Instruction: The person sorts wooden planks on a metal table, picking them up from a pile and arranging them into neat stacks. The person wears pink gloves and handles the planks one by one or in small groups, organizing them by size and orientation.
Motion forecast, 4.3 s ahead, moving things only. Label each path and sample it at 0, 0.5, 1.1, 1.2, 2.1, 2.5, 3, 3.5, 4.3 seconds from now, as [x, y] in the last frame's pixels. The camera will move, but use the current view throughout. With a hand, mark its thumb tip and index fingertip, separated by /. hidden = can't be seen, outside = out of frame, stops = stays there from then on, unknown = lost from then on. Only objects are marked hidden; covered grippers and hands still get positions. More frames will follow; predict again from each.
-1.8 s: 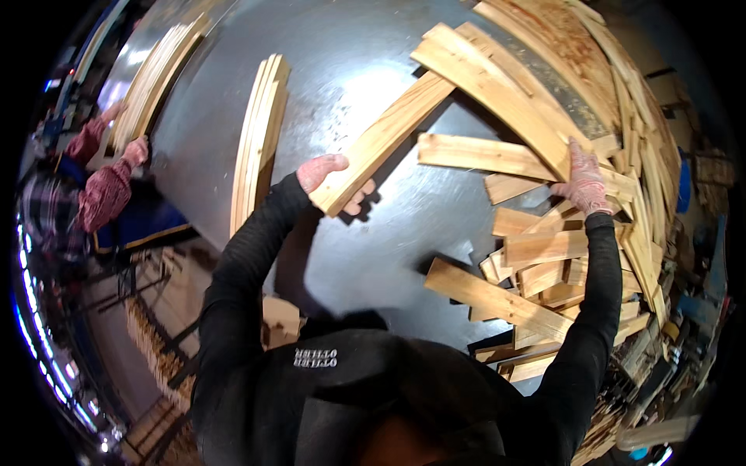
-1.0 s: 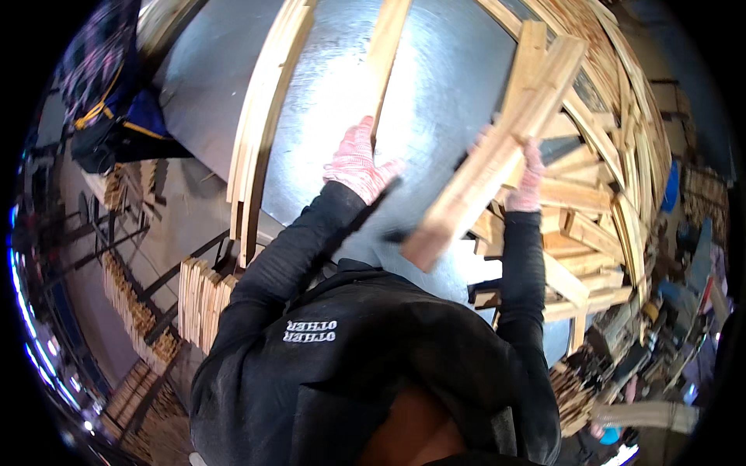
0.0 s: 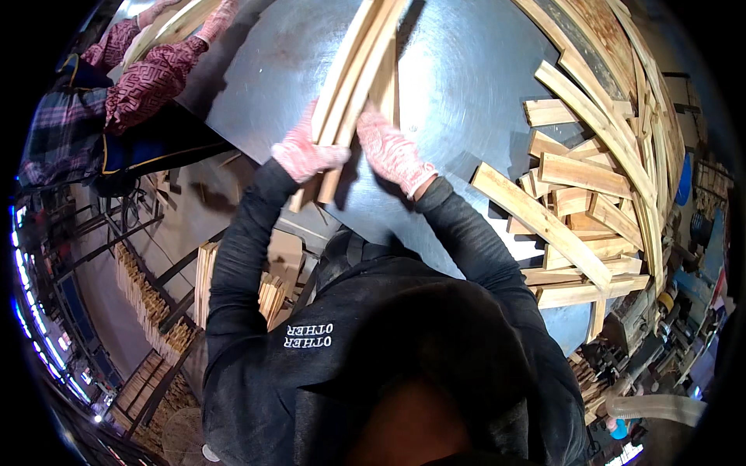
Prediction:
bundle of pale wooden planks: [350, 82] [337, 51] [303, 3] [303, 3] [303, 3] [303, 3] [303, 3] hidden hidden
long pale wooden plank: [385, 82] [388, 42] [436, 54] [435, 19] outside [521, 20] outside outside outside
long knotty wooden plank: [600, 122] [600, 122] [600, 122] [600, 122] outside [531, 33] outside [374, 3] [374, 3]
wide tan wooden plank: hidden hidden hidden hidden [528, 150] [528, 150] [496, 144] [502, 71] [615, 199]
pale yellow wooden plank: hidden hidden hidden hidden [573, 114] [573, 114] [573, 114] [573, 114] [589, 121]
left hand: [343, 145]/[335, 103] [325, 142]/[302, 125] [350, 85]/[350, 40] [327, 70]/[323, 46] [276, 33]/[274, 19] [377, 50]/[376, 33] [303, 50]/[293, 15] [443, 118]/[448, 89] [492, 130]/[509, 92]
right hand: [356, 126]/[377, 98] [389, 113]/[421, 84] [524, 102]/[530, 73] [536, 60]/[556, 23] [568, 78]/[574, 78] [605, 82]/[607, 58] [504, 166]/[497, 124] [508, 48]/[524, 31] [607, 201]/[607, 187]

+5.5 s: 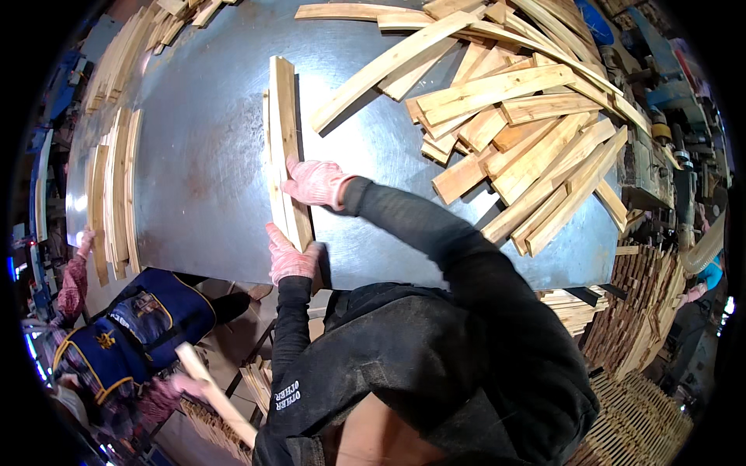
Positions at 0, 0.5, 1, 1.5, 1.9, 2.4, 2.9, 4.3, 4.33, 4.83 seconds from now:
wide tan wooden plank: [286, 151] [243, 137] [169, 214] [169, 214] [169, 214] [169, 214] [169, 214] hidden hidden hidden
pale yellow wooden plank: [390, 64] [390, 64] [332, 94] [314, 109] [330, 110] [344, 179] [245, 182] [238, 214] stops
knotty tan wooden plank: [495, 91] [482, 86] [449, 5] [383, 168] [388, 163] [353, 179] [257, 182] [249, 207] stops
streaked tan wooden plank: hidden hidden hidden hidden hidden hidden [476, 46] [381, 77] [376, 79] [347, 177]
pale wooden plank: hidden hidden hidden hidden hidden hidden hidden [310, 41] [303, 43] [276, 81]
left hand: [317, 245]/[265, 225] [256, 216]/[223, 192] [322, 140]/[334, 143] [343, 182]/[310, 179] [347, 155]/[316, 136] [314, 239]/[285, 227] [272, 271]/[233, 249] [311, 196]/[245, 177] [320, 179]/[248, 161] [322, 165]/[307, 156]
right hand: [288, 187]/[296, 168] [469, 122]/[449, 79] outside [372, 140]/[385, 123] [403, 118]/[380, 128] [326, 172]/[352, 150] [453, 64]/[474, 39] [258, 26]/[266, 20] [248, 22]/[255, 19] [336, 105]/[335, 115]

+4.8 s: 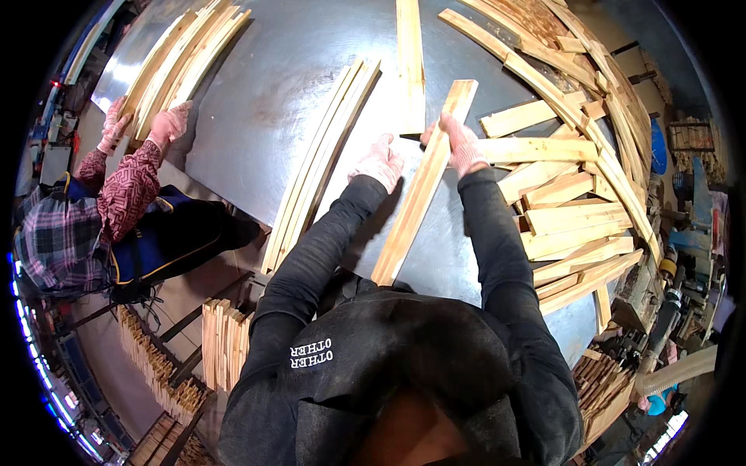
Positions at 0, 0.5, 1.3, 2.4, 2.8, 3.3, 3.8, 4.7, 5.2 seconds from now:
streaked tan wooden plank: [425, 181] [445, 188] [393, 128] [365, 127] [365, 127] [365, 127] hidden hidden hidden
pale wooden plank: [409, 64] [409, 79] hidden hidden hidden hidden hidden hidden hidden
light wooden plank: [530, 150] [530, 150] [530, 150] [515, 141] [555, 157] [566, 229] [450, 179] [410, 195] [410, 195]
wide yellowish wooden planks: [577, 227] [577, 227] [577, 227] [577, 227] [566, 234] [559, 250] [449, 182] [366, 167] [366, 167]
bunch of tan wooden planks: hidden hidden hidden hidden hidden [545, 247] [545, 247] [545, 247] [501, 190]
left hand: [404, 158]/[392, 142] [423, 145]/[391, 107] [382, 193]/[353, 136] [468, 146]/[457, 142] [515, 200]/[510, 175] [487, 264]/[495, 223] [404, 216]/[417, 198] [414, 180]/[413, 137] [537, 244]/[533, 230]
right hand: [447, 116]/[439, 123] [459, 157]/[460, 169] [385, 159]/[396, 136] [514, 155]/[524, 152] [560, 217]/[566, 248] [505, 255]/[540, 260] [426, 200]/[453, 170] [531, 288]/[555, 306] [557, 275]/[558, 270]

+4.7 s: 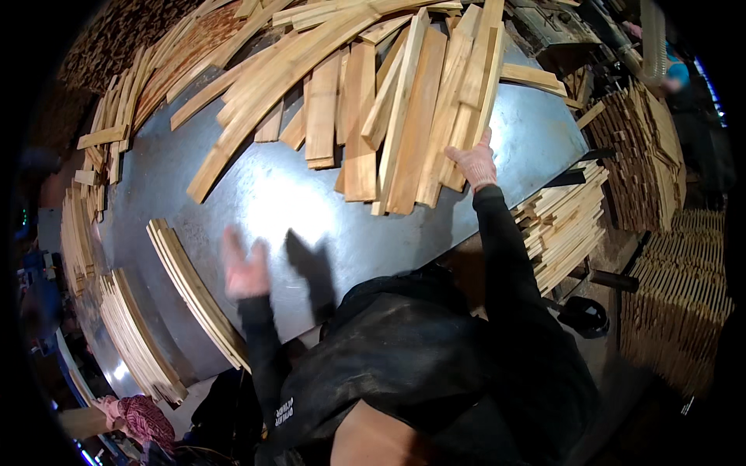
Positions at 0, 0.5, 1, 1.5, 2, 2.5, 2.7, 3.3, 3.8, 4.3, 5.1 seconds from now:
bunch of tan wooden planks: [408, 116] [401, 109] [319, 137] [255, 232] [214, 235] [187, 218] [188, 231] [188, 248] [178, 254] [186, 247] [175, 249]
narrow pale wooden plank: [478, 93] [478, 87] [349, 76] [188, 236] [162, 122] hidden hidden hidden hidden hidden hidden
brownish wooden plank: hidden hidden hidden [331, 76] [331, 76] [331, 76] [331, 76] [331, 76] [260, 214] [213, 80] hidden
orange-brown wooden plank: hidden hidden hidden hidden hidden hidden hidden hidden hidden [305, 111] [286, 118]
left hand: [260, 242]/[225, 228] [404, 128]/[391, 124] [340, 200]/[326, 190] [272, 269]/[287, 249] [265, 270]/[270, 257] [239, 253]/[237, 246] [251, 261]/[233, 273] [252, 300]/[233, 293] [243, 288]/[216, 299] [263, 291]/[222, 301] [235, 275]/[200, 276]
right hand: [449, 155]/[490, 134] [452, 118]/[454, 112] [361, 174]/[351, 141] [274, 260]/[259, 218] [215, 173]/[218, 150] [247, 233]/[239, 205] [242, 249]/[240, 251] [163, 160]/[154, 128] [209, 216]/[201, 181] [208, 138]/[216, 97] [259, 157]/[285, 111]

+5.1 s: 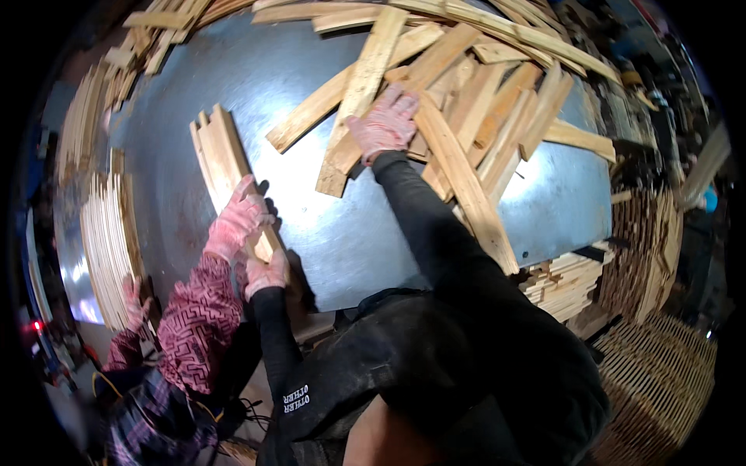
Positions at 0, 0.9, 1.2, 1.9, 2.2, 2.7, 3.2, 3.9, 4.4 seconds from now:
bunch of tan wooden planks: [233, 175] [228, 231] [228, 231] hidden hidden hidden hidden hidden hidden
yellowish knotty wooden plank: [361, 99] [353, 145] [351, 173] [301, 179] [301, 179] [301, 179] hidden hidden hidden
orange-brown wooden plank: [402, 93] [489, 182] [379, 219] [306, 227] [301, 229] [301, 229] hidden hidden hidden
long golden wooden plank: [464, 181] [464, 181] [464, 181] [455, 168] [395, 125] [390, 97] [439, 218] [370, 408] hidden
left hand: [280, 225]/[235, 210] [359, 203]/[358, 191] [369, 257]/[365, 233] [314, 227]/[277, 199] [442, 244]/[435, 223] [418, 198]/[403, 188] [400, 245]/[392, 239] [356, 381]/[360, 380] [367, 395]/[368, 400]
right hand: [358, 116]/[408, 87] [478, 200]/[491, 141] [396, 228]/[412, 178] [486, 218]/[490, 188] [423, 167]/[422, 140] [403, 141]/[397, 126] [534, 192]/[519, 185] [378, 239]/[356, 226] [410, 260]/[397, 245]

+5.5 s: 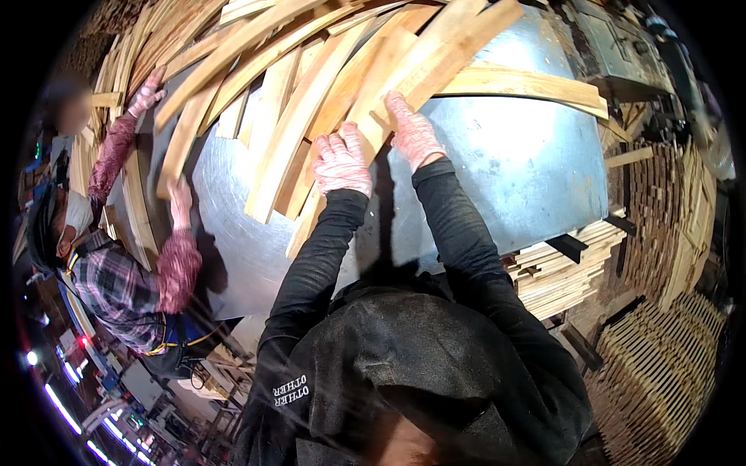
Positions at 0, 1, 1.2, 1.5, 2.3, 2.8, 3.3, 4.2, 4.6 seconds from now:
bunch of long tan planks: [425, 70] [249, 186] [275, 200] [276, 219] [199, 229] [211, 232] [187, 232] [198, 206] [171, 213]
smooth tan wooden plank: hidden [433, 45] [418, 94] [394, 84] [228, 210] [217, 213] [195, 199] hidden hidden
brown wooden plank: hidden hidden hidden hidden [206, 104] [206, 104] [206, 104] [210, 100] [202, 167]
left hand: [352, 161]/[344, 125] [246, 206]/[251, 172] [270, 219]/[296, 179] [268, 241]/[299, 200] [246, 264]/[243, 238] [251, 270]/[260, 254] [219, 267]/[218, 255] [257, 256]/[222, 251] [212, 246]/[224, 232]
right hand: [397, 98]/[386, 107] [514, 134]/[508, 80] [502, 181]/[504, 146] [484, 188]/[490, 155] [257, 235]/[260, 234] [244, 241]/[238, 227] [229, 252]/[224, 221] [197, 142]/[184, 115] [226, 215]/[192, 208]

